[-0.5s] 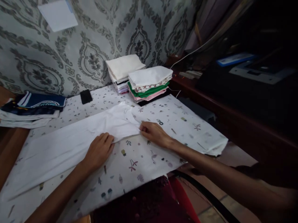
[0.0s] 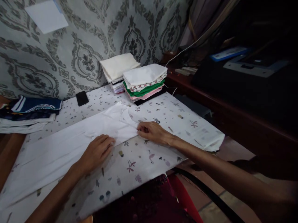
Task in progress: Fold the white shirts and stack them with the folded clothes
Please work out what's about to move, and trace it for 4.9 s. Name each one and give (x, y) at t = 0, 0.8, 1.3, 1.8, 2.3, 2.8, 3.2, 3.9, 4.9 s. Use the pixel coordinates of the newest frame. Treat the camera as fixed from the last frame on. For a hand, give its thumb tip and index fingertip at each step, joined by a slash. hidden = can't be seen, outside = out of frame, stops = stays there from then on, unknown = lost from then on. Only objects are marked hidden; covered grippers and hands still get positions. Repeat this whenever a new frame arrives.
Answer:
left hand: (112, 144)/(115, 144) (122, 140)/(128, 131) (114, 135)/(117, 126) (77, 125)/(79, 124) (23, 169)/(28, 169) (17, 171)/(15, 174) (14, 178)/(11, 171) (74, 135)/(76, 132) (56, 149)/(58, 141)
right hand: (140, 133)/(139, 133) (130, 135)/(129, 137) (135, 126)/(132, 128) (111, 125)/(108, 125) (93, 130)/(88, 130) (92, 125)/(92, 125) (91, 123)/(92, 124) (112, 119)/(113, 118) (88, 137)/(87, 131)

